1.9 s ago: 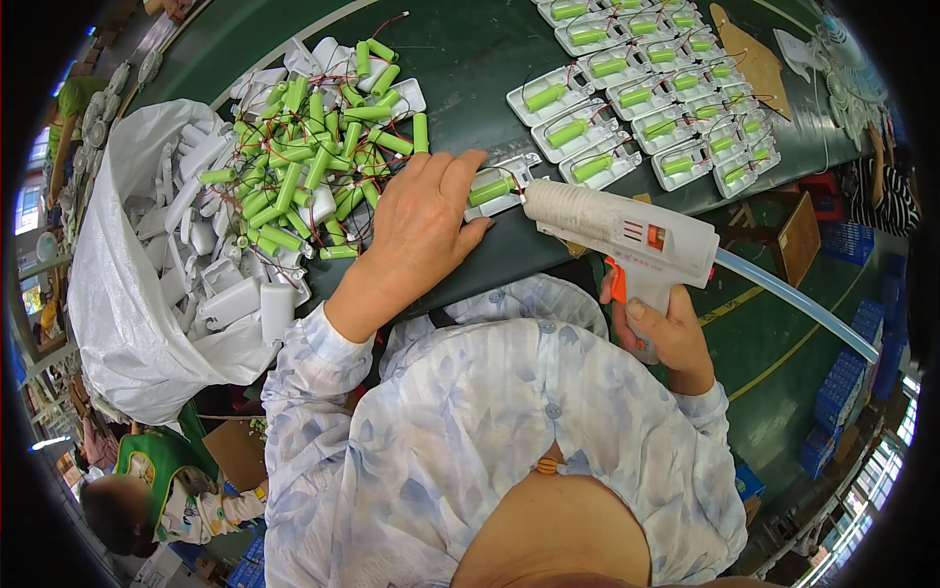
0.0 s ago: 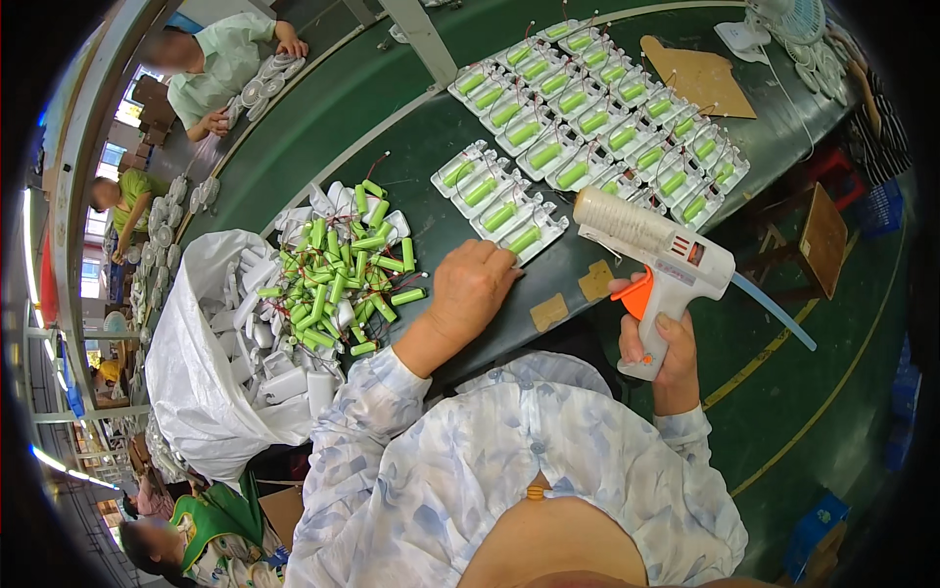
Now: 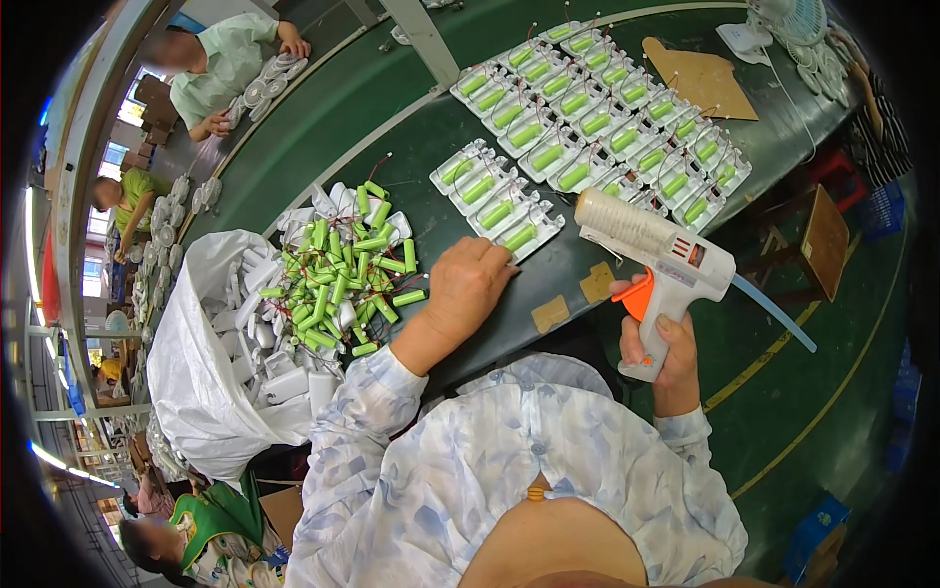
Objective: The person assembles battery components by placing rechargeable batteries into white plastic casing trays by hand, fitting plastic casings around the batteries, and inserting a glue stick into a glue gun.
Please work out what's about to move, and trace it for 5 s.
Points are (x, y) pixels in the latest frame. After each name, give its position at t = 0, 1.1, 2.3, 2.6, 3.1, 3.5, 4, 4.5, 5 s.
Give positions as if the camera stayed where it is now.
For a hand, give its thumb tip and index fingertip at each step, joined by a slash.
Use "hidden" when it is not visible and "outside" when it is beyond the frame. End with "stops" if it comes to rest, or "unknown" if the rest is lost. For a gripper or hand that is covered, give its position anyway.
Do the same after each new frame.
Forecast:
white hot glue gun with orange trigger: (661, 257) (635, 234) (620, 226) (626, 228) (630, 217) (641, 217) (630, 213) (598, 185) (571, 179)
white tray with green battery: (460, 169) (418, 107) stops
white tray with green battery: (480, 190) (434, 124) stops
white tray with green battery: (499, 213) (447, 141) stops
white tray with green battery: (524, 235) (467, 158) (461, 164) stops
white plastic casing tray: hidden hidden (393, 225) (404, 227) (467, 236) (493, 209) (483, 185) (475, 189) (475, 189)
green battery with wire lead: hidden (411, 299) (411, 299) (411, 299) (411, 299) (411, 299) (411, 299) (443, 256) (437, 301)
left hand: (511, 270)/(505, 262) (455, 177)/(442, 175) (415, 234)/(399, 237) (415, 230)/(404, 237) (463, 281)/(461, 277) (471, 247)/(474, 241) (450, 206)/(454, 197) (445, 264)/(436, 232) (440, 294)/(424, 251)
right hand: (663, 319)/(634, 277) (643, 297)/(611, 257) (639, 293)/(602, 252) (637, 295)/(605, 252) (640, 287)/(608, 245) (653, 284)/(621, 242) (643, 280)/(610, 238) (611, 257)/(588, 213) (590, 241)/(573, 217)

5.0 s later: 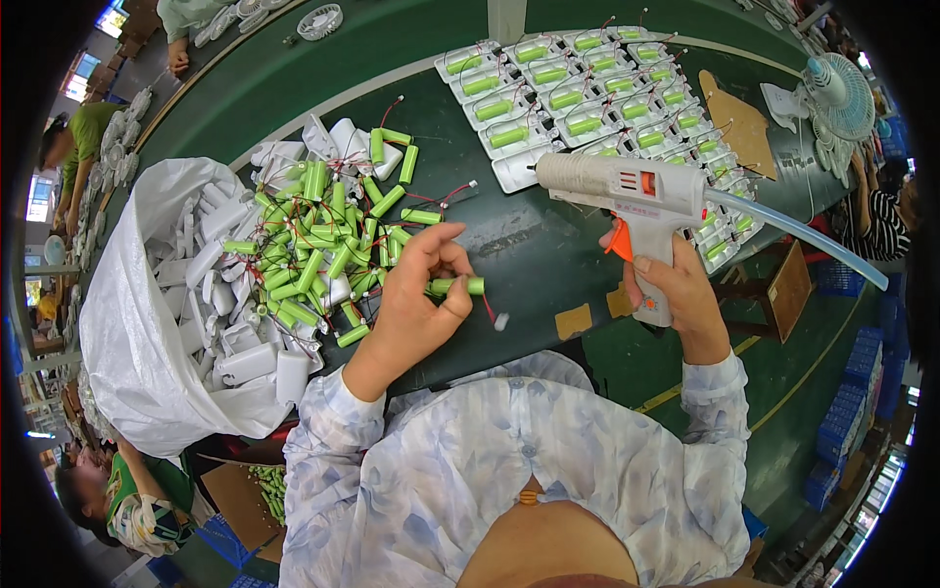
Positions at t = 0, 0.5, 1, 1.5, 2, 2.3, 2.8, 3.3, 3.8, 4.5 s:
white hot glue gun with orange trigger: (632, 191) (620, 186) (630, 189) (638, 202) (642, 189) (642, 196) (649, 207) (637, 199) (637, 193) (646, 197)
green battery with wire lead: (457, 285) (468, 286) (482, 263) (529, 166) stops
left hand: (459, 276)/(454, 224) (482, 282)/(487, 254) (486, 240)/(477, 235) (539, 150)/(535, 143) (537, 123)/(541, 109) (539, 132)/(544, 118) (380, 216)/(375, 194) (228, 295)/(190, 247) (216, 291)/(187, 246) (167, 274)/(146, 254)
right hand: (638, 259)/(619, 226) (626, 248)/(608, 234) (634, 245)/(618, 237) (640, 261)/(618, 237) (639, 248)/(619, 228) (638, 253)/(620, 236) (660, 259)/(634, 218) (647, 254)/(622, 217) (646, 253)/(623, 213) (654, 255)/(632, 215)

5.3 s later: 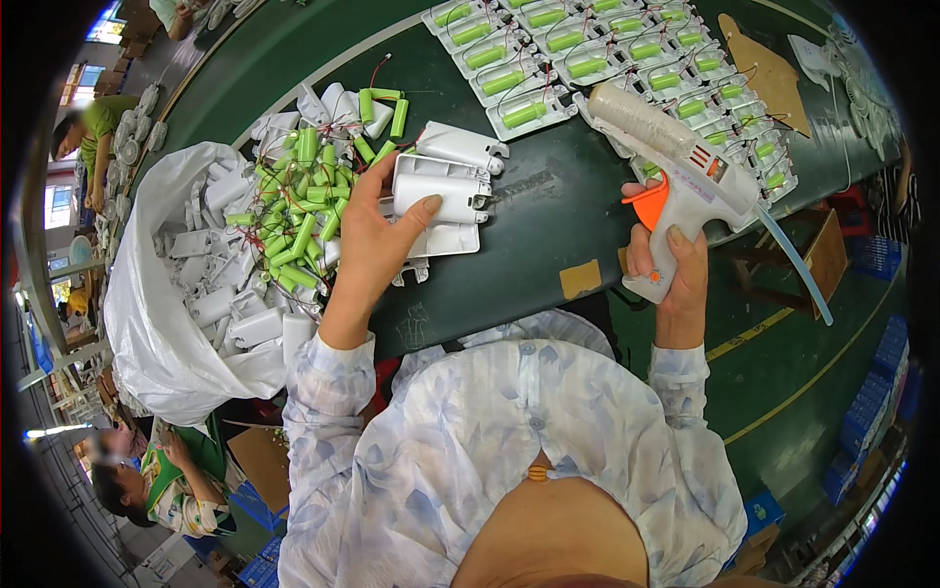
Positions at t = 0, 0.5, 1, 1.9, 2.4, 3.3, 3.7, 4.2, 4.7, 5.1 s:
white hot glue gun with orange trigger: (683, 162) (680, 159) (678, 162) (695, 178) (699, 178) (700, 177) (707, 180) (715, 184) stops
white plastic casing tray: (439, 182) (461, 189) (436, 177) (564, 209) (572, 194) (552, 138) (537, 145) stops
white plastic casing tray: (445, 206) (463, 211) (448, 185) (573, 253) (581, 239) (574, 176) (561, 181) stops
white plastic casing tray: (460, 146) (457, 148) (457, 148) (457, 148) (457, 148) (457, 148) (467, 150) (577, 214) (584, 219) (584, 219)
white plastic casing tray: (444, 238) (460, 217) stops
white plastic casing tray: (411, 265) (409, 249) (406, 231) stops
left hand: (436, 201)/(403, 157) (447, 230)/(463, 171) (424, 200)/(434, 145) (546, 245)/(559, 222) (552, 225)/(548, 225) (546, 164)/(535, 158) (433, 158)/(458, 130) (527, 189)/(550, 169) (493, 212)/(496, 197) (438, 241)/(446, 228)
right hand: (675, 228)/(649, 179) (677, 228)/(648, 179) (676, 226)/(644, 177) (688, 243)/(655, 190) (692, 249)/(664, 192) (692, 246)/(664, 190) unknown

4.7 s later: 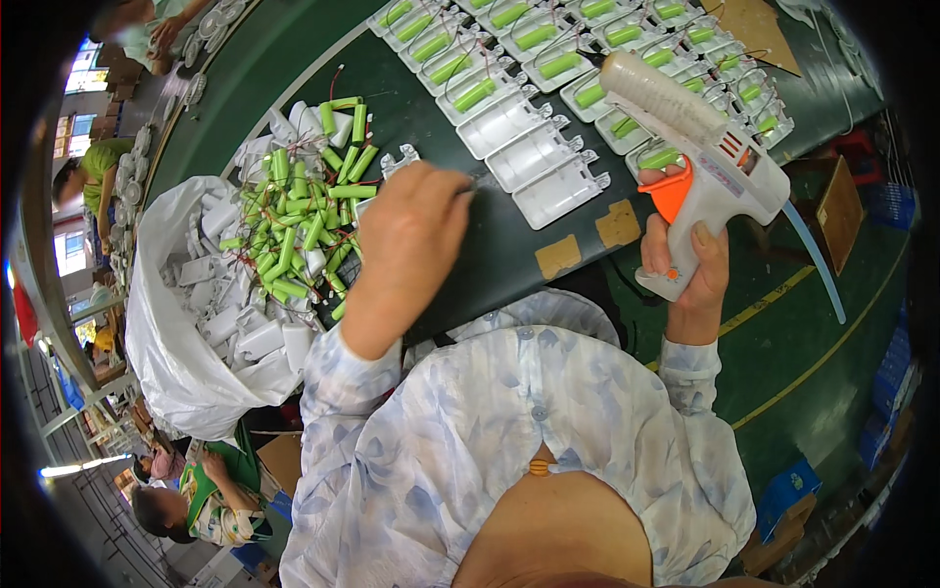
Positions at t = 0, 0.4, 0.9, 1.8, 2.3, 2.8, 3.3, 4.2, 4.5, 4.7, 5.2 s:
white hot glue gun with orange trigger: (702, 144) (694, 141) (715, 154) (701, 149) (685, 140) (679, 134) (678, 140) (605, 133) (613, 134) (624, 133) (633, 142)
white plastic casing tray: (417, 207) (418, 206) (599, 239) (588, 233) stops
white plastic casing tray: (339, 128) (339, 128) (339, 128) (339, 128) (332, 125) (321, 120) (302, 122) stops
green battery with wire lead: hidden hidden hidden hidden hidden (380, 145) (381, 137) (382, 125) (377, 122) (364, 106) (484, 127)
left hand: (464, 201)/(463, 185) (414, 237)/(418, 224) (566, 244)/(569, 234) (447, 173)/(436, 148) (335, 112)/(335, 107) (359, 114)/(333, 96) (391, 143)/(387, 142) (384, 125)/(369, 115) (382, 123)/(370, 120) (382, 128)/(376, 125) (482, 104)/(484, 95)
right hand: (702, 225)/(666, 164) (689, 222)/(657, 160) (709, 236)/(672, 174) (697, 248)/(672, 172) (678, 238)/(657, 171) (674, 227)/(654, 165) (671, 233)/(652, 170) (623, 215)/(617, 200) (626, 215)/(624, 206) (637, 213)/(626, 200) (644, 227)/(623, 194)

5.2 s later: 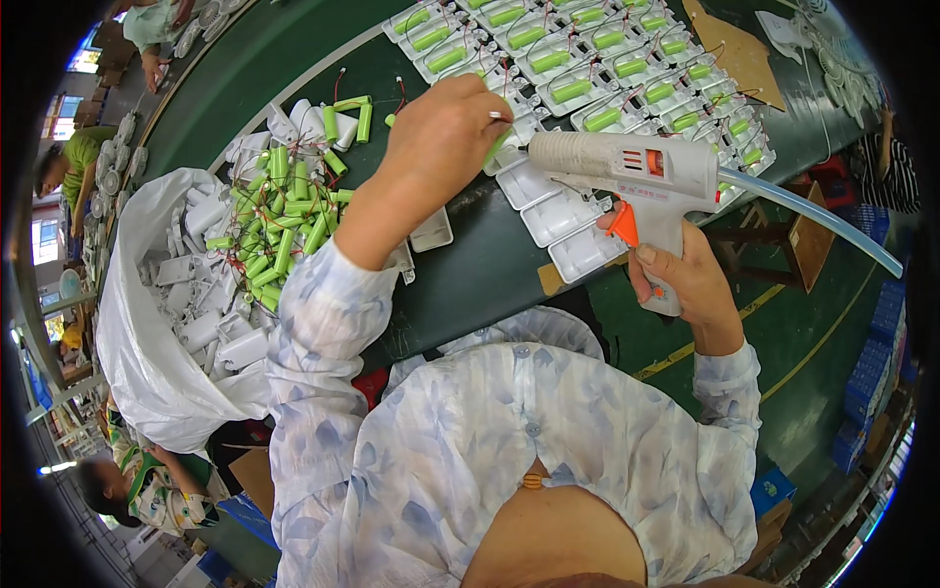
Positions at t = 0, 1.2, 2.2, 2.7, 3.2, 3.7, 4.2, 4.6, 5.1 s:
white hot glue gun with orange trigger: (634, 169) (643, 172) (655, 208) (664, 221) (661, 208) (663, 218) (614, 204) (632, 233) (665, 225)
green battery with wire lead: (394, 121) hidden (417, 124) (549, 171) (530, 181) stops
left hand: (497, 122)/(499, 113) (422, 115)/(393, 119) (415, 103)/(406, 101) (544, 162)/(543, 154) (511, 143)/(530, 115) (467, 205)/(473, 169) (437, 242)/(448, 232) (445, 252)/(451, 234) (473, 253)/(473, 239)
right hand: (641, 247)/(620, 216) (642, 245)/(623, 232) (653, 283)/(643, 272) (663, 295)/(645, 269) (658, 282)/(637, 267) (656, 295)/(641, 271) (607, 288)/(600, 270) (600, 305)/(597, 287) (658, 320)/(627, 253)

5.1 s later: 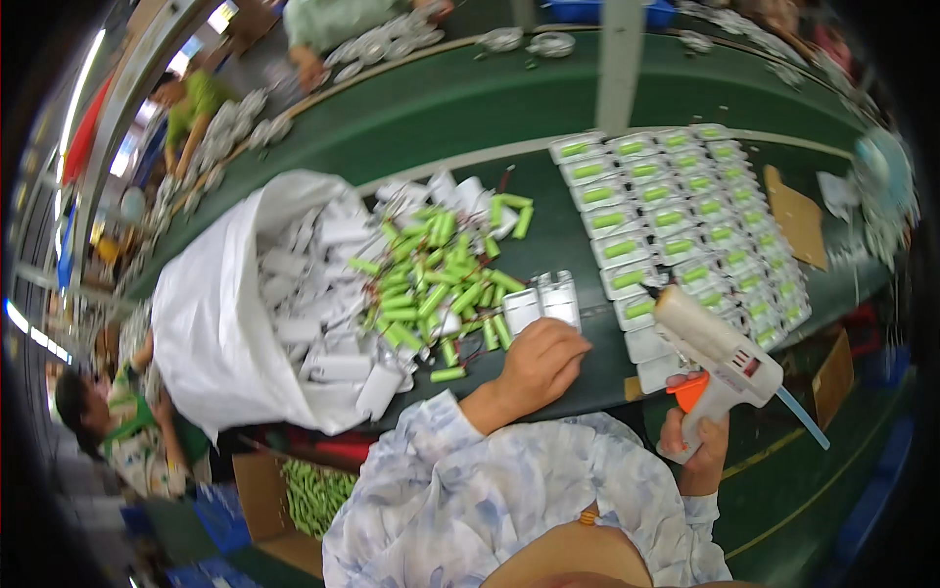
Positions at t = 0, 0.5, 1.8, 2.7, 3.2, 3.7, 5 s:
white hot glue gun with orange trigger: (720, 356) (695, 325) (718, 342) (705, 328) stops
green battery with wire lead: (523, 222) (523, 222) (521, 218) (536, 255) (542, 265) (547, 263) hidden
left hand: (577, 356)/(584, 345) (572, 364)/(580, 352) (515, 233)/(510, 218) (534, 266)/(534, 250) (537, 271)/(529, 262) (544, 271)/(541, 258) (552, 263)/(554, 257)
right hand: (706, 422)/(688, 375) (690, 395)/(669, 349) (705, 407)/(679, 370) (699, 392)/(680, 348) stops

